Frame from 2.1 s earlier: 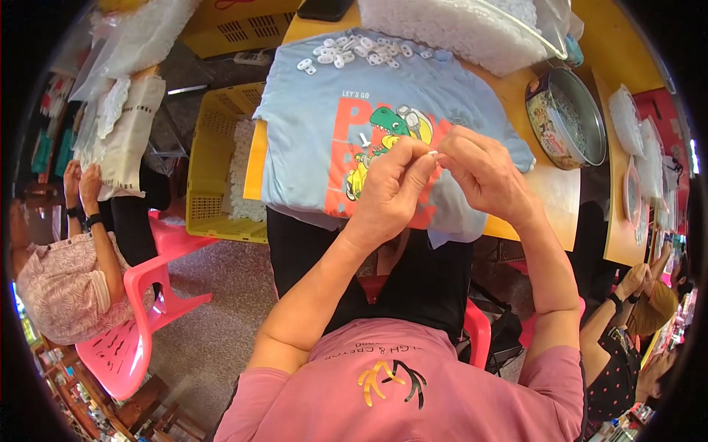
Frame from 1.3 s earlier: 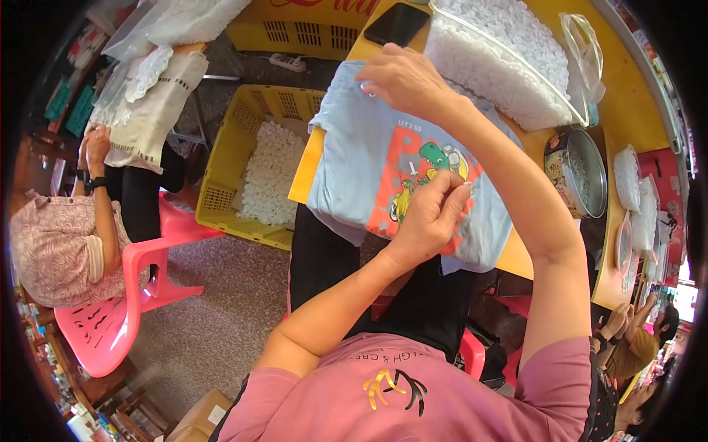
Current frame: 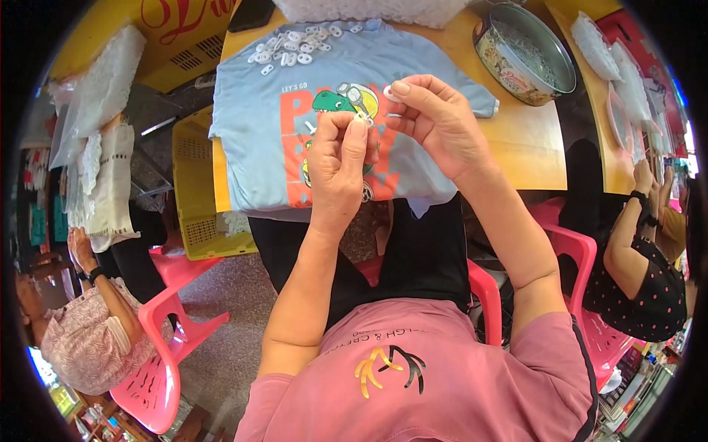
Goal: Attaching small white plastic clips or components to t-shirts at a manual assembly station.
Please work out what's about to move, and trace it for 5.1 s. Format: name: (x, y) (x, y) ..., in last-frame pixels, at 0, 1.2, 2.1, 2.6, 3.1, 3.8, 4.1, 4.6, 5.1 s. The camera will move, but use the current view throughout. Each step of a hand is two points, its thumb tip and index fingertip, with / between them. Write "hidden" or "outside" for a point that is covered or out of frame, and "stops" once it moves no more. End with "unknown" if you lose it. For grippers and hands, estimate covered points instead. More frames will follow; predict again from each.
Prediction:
white plastic clip body: (363, 118) (367, 117) (360, 114) (356, 116) (364, 117) (355, 136) (357, 138) (199, 96) hidden
white plastic clip cover: (391, 93) (380, 107) (366, 108) (359, 111) (366, 113) (355, 135) (357, 138) (199, 96) hidden
left hand: (359, 125)/(365, 126) (369, 124)/(371, 128) (358, 122)/(366, 124) (355, 125)/(361, 129) (357, 125)/(366, 131) (360, 145)/(373, 101) (364, 151)/(375, 110) (322, 109)/(340, 77) (334, 109)/(345, 79)
right hand: (402, 89)/(396, 84) (393, 104)/(382, 95) (377, 114)/(371, 103) (372, 117)/(365, 104) (381, 106)/(367, 105) (376, 129)/(351, 124) (378, 130)/(353, 126) (218, 71)/(216, 68) (276, 65)/(277, 60)

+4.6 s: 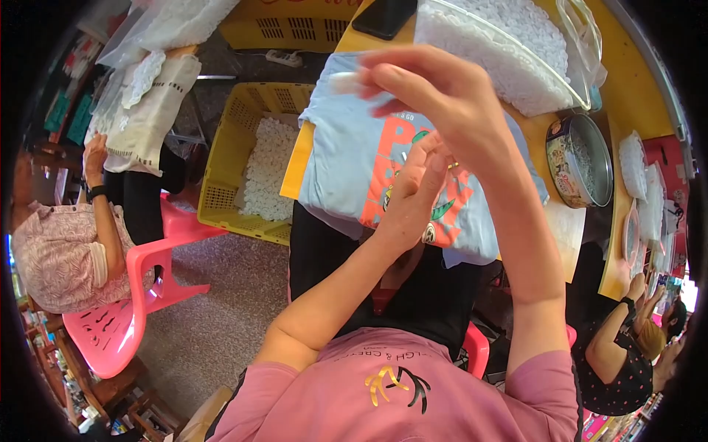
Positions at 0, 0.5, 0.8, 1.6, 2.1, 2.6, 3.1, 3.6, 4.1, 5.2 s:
white plastic clip body: hidden hidden (383, 71) (470, 185) (467, 183) (467, 191) (471, 195) (463, 179) stops
left hand: (436, 153)/(450, 128) (441, 156)/(453, 132) (440, 160)/(454, 141) (466, 192)/(471, 180) (463, 191)/(464, 184) (461, 194)/(463, 189) (465, 198)/(467, 192) (458, 179)/(456, 175) (463, 183)/(460, 179) (464, 181)/(461, 178)
right hand: (383, 73)/(371, 65) (386, 82)/(387, 78) (396, 77)/(396, 74) (486, 181)/(477, 178) (476, 188)/(473, 182) (479, 169)/(479, 162) (471, 150)/(473, 143) (483, 179)/(472, 175) (483, 180)/(469, 174) (470, 183)/(469, 181)

